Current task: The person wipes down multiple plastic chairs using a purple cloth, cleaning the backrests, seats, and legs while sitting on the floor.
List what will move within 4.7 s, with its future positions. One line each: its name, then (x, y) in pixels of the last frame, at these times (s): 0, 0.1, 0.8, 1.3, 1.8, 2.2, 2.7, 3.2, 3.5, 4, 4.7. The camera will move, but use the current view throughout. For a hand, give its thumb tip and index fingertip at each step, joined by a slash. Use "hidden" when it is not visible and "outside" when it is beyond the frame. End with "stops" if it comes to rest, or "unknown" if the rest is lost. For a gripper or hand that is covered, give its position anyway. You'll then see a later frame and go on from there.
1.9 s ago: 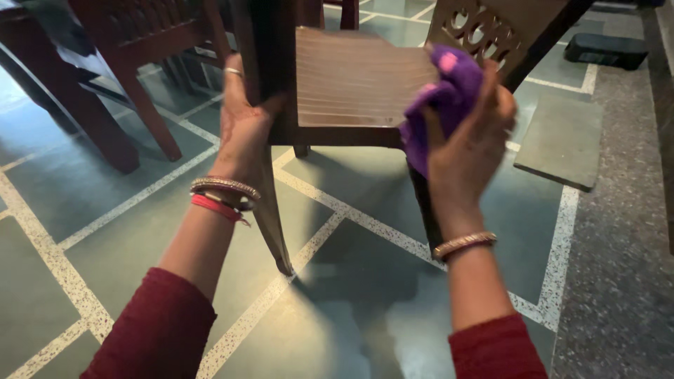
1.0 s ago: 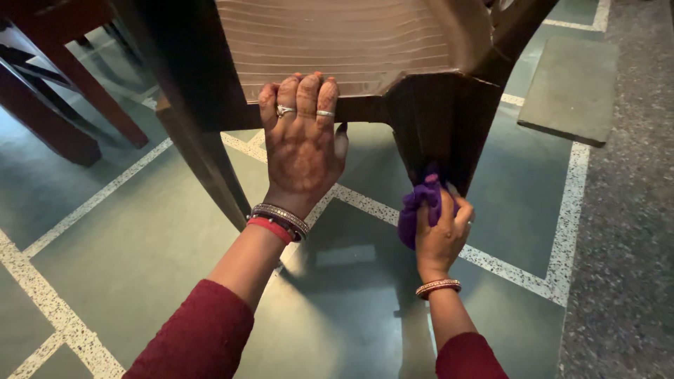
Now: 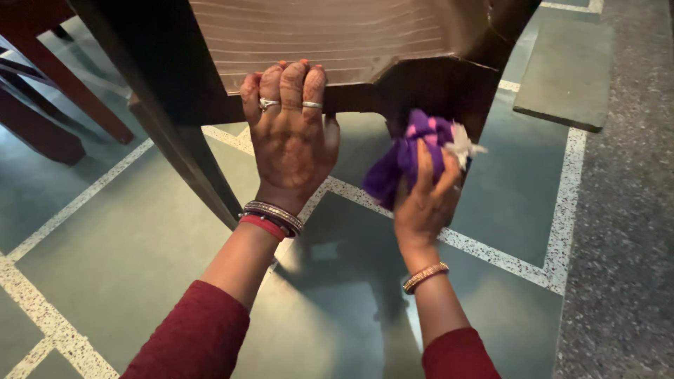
purple cloth: (409, 156) (412, 171) (392, 83) (408, 110) (419, 248) (500, 103) (468, 161) (477, 130) (465, 162) (422, 164) (372, 253)
brown plastic chair: (353, 47) (354, 47) (331, 35) (327, 35) (330, 30) (332, 26) (351, 22) (346, 27) (358, 41) (402, 17) (399, 42)
left hand: (327, 108)/(319, 65) (327, 108)/(318, 65) (339, 111)/(313, 67) (324, 115)/(316, 62) (319, 121)/(314, 67) (329, 133)/(313, 67) (347, 138)/(317, 68) (352, 134)/(319, 63) (339, 146)/(302, 68) (319, 102)/(288, 50) (366, 136)/(360, 101)
right hand: (405, 167)/(422, 141) (408, 185)/(426, 159) (392, 93)/(429, 44) (399, 138)/(428, 101) (421, 245)/(444, 216) (505, 97)/(593, 66) (455, 146)/(490, 119) (463, 103)/(493, 70) (455, 135)/(472, 115) (421, 138)/(466, 107) (377, 238)/(388, 216)

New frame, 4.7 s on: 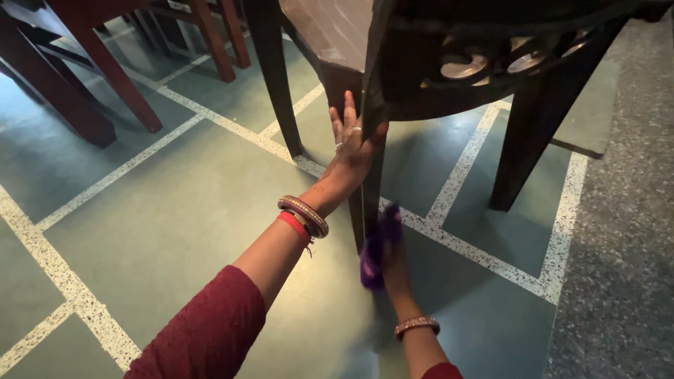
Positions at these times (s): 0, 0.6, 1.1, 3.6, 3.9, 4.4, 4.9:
purple cloth: (379, 251) (381, 169) (360, 252) hidden hidden hidden hidden
left hand: (385, 138)/(382, 107) (381, 141)/(377, 109) (370, 144)/(360, 109) unknown
right hand: (385, 236)/(396, 217) (384, 140)/(401, 127) (362, 241)/(373, 233) unknown

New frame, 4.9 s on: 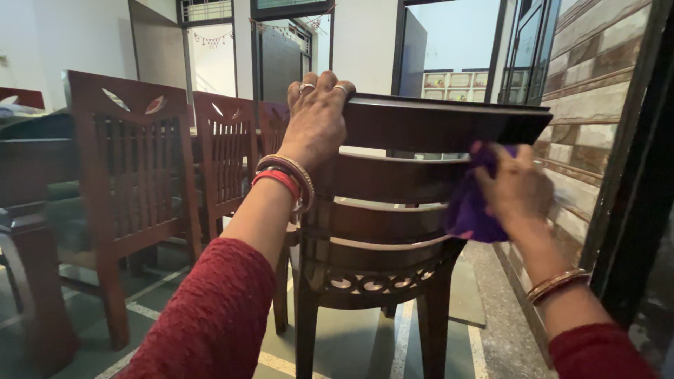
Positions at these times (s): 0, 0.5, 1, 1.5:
purple cloth: (480, 195) (465, 98) (377, 127) (534, 144)
brown plastic chair: (388, 226) (397, 235) (389, 238) (400, 239)
left hand: (330, 114)/(350, 90) (294, 119)/(321, 85) (294, 111)/(282, 70) (306, 117)/(301, 84)
right hand: (474, 174)/(490, 149) (470, 68)/(499, 37) (328, 109)/(353, 81) (548, 145)/(567, 119)

